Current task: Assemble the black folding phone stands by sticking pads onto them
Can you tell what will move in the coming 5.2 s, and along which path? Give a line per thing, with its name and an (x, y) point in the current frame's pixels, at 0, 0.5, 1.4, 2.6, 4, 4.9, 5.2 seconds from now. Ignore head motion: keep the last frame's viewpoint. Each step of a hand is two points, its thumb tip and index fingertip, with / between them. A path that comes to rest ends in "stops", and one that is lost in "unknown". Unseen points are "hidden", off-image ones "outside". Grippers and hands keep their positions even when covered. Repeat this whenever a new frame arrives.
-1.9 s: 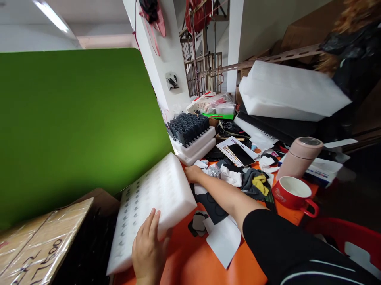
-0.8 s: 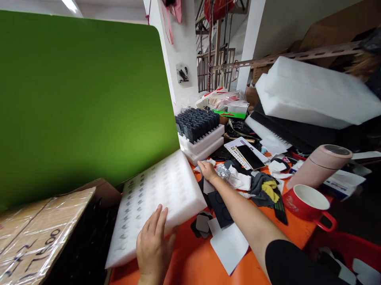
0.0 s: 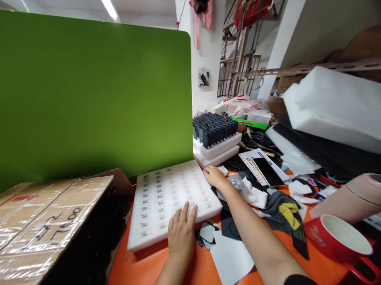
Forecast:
left hand: (187, 222)/(196, 206) (144, 247)/(143, 229) outside/(146, 261) outside/(148, 261) outside/(146, 277) outside outside
right hand: (205, 171)/(202, 173) (169, 213)/(169, 196) (171, 212)/(170, 196) (159, 163)/(160, 163) outside/(139, 280) outside outside

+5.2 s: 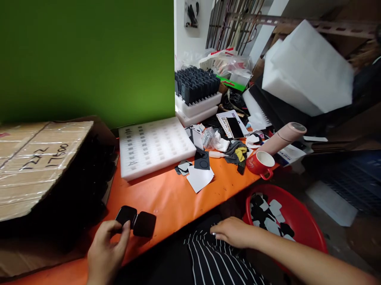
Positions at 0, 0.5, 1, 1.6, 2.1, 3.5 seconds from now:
black folding phone stand: (136, 222) (158, 222) (160, 210) (156, 209) (159, 211) (161, 209)
thin metal tool: (213, 233) (171, 203) (162, 202) (162, 209) (163, 214) (163, 211)
left hand: (131, 225)/(122, 226) (156, 215)/(159, 203) (160, 219)/(161, 200) (161, 219)/(155, 201) (162, 220)/(159, 201) (161, 226)/(161, 200)
right hand: (216, 236)/(214, 239) (172, 200)/(169, 211) (161, 206)/(164, 209) (153, 215)/(160, 217) (157, 218)/(162, 220) (157, 213)/(162, 216)

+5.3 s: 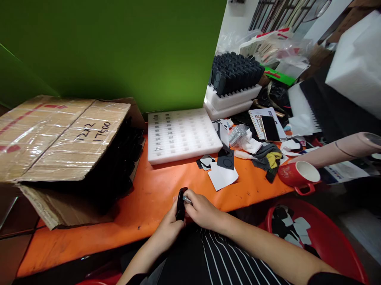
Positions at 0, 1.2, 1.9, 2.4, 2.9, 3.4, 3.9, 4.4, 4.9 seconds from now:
thin metal tool: (188, 200) (180, 202) (185, 205) (184, 199) (189, 205) (185, 195) (180, 199) (188, 203) (192, 209)
left hand: (182, 224)/(187, 196) (180, 214)/(178, 188) (185, 212)/(183, 192) (183, 204)/(185, 198) (184, 214)/(189, 207) (181, 201)/(179, 198) (174, 208)/(178, 196) (180, 204)/(182, 197) (176, 213)/(184, 199)
right hand: (187, 203)/(183, 203) (180, 203)/(181, 207) (178, 207)/(183, 212) (184, 200)/(185, 209) (180, 208)/(185, 213) (183, 193)/(184, 202) (180, 200)/(181, 208) (180, 191)/(180, 202) (183, 201)/(186, 210)

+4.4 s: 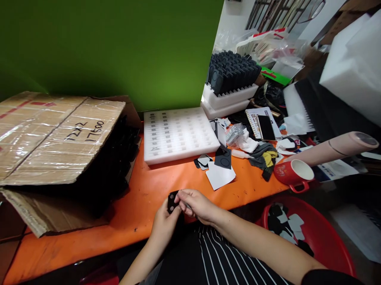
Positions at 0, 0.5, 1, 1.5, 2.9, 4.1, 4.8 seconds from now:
black folding phone stand: (174, 206) (176, 211) (169, 213) (159, 202) stops
black folding phone stand: hidden hidden hidden hidden (168, 204) (177, 199) (180, 206)
thin metal tool: (186, 204) (190, 211) (187, 213) (196, 206) (186, 179) (183, 201) (186, 194)
left hand: (178, 206)/(179, 198) (173, 215)/(181, 200) (169, 214)/(176, 201) (132, 190)/(134, 188) (174, 201)/(172, 191) (179, 218)/(177, 190) (178, 229)/(181, 195)
right hand: (177, 193)/(177, 204) (180, 202)/(184, 212) (175, 200)/(177, 210) (189, 189)/(186, 199) (184, 181)/(180, 185) (178, 203)/(181, 206) (185, 194)/(187, 204)

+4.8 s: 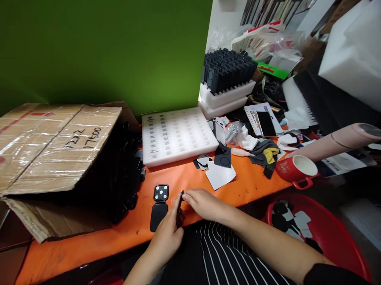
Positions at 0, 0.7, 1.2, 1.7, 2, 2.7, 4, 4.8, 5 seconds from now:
thin metal tool: (184, 195) (192, 201) (188, 203) (196, 209) (191, 204) (198, 217) (194, 194) stops
left hand: (178, 230)/(180, 196) (181, 202)/(183, 195) (177, 206)/(180, 197) (174, 217)/(186, 201) (179, 204)/(181, 196) (183, 212)/(188, 202) (177, 192)/(175, 177) (174, 206)/(169, 190) (177, 209)/(175, 191)
right hand: (184, 195)/(186, 205) (183, 194)/(184, 203) (182, 194)/(181, 203) (184, 198)/(187, 206) (186, 193)/(185, 204) (188, 200)/(188, 209) (190, 188)/(192, 196) (179, 201)/(175, 189) (182, 198)/(177, 190)

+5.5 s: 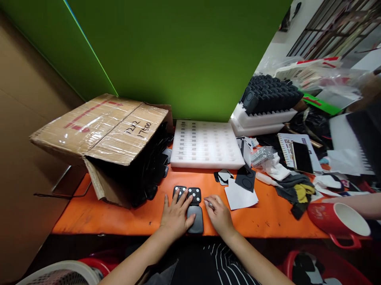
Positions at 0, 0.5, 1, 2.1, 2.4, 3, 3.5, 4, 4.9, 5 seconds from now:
black folding phone stand: hidden hidden (165, 204) (196, 195) (197, 199) (199, 214) (204, 210) stops
thin metal tool: (210, 204) (212, 205) (213, 200) (204, 203) (202, 204) (212, 208) (213, 205) (212, 196) hidden hidden
left hand: (191, 215)/(193, 197) (156, 181)/(159, 175) (167, 204)/(161, 201) (200, 211)/(198, 192) (202, 214)/(202, 196) (198, 229)/(203, 207) (200, 225)/(205, 207) (207, 215)/(206, 199) (200, 210)/(209, 201) (202, 209)/(208, 200)
right hand: (207, 202)/(202, 201) (208, 202)/(204, 202) (211, 200)/(206, 196) (197, 200)/(197, 203) (196, 205)/(199, 207) (205, 204)/(205, 212) (206, 203)/(206, 210) (210, 197)/(208, 208) stops

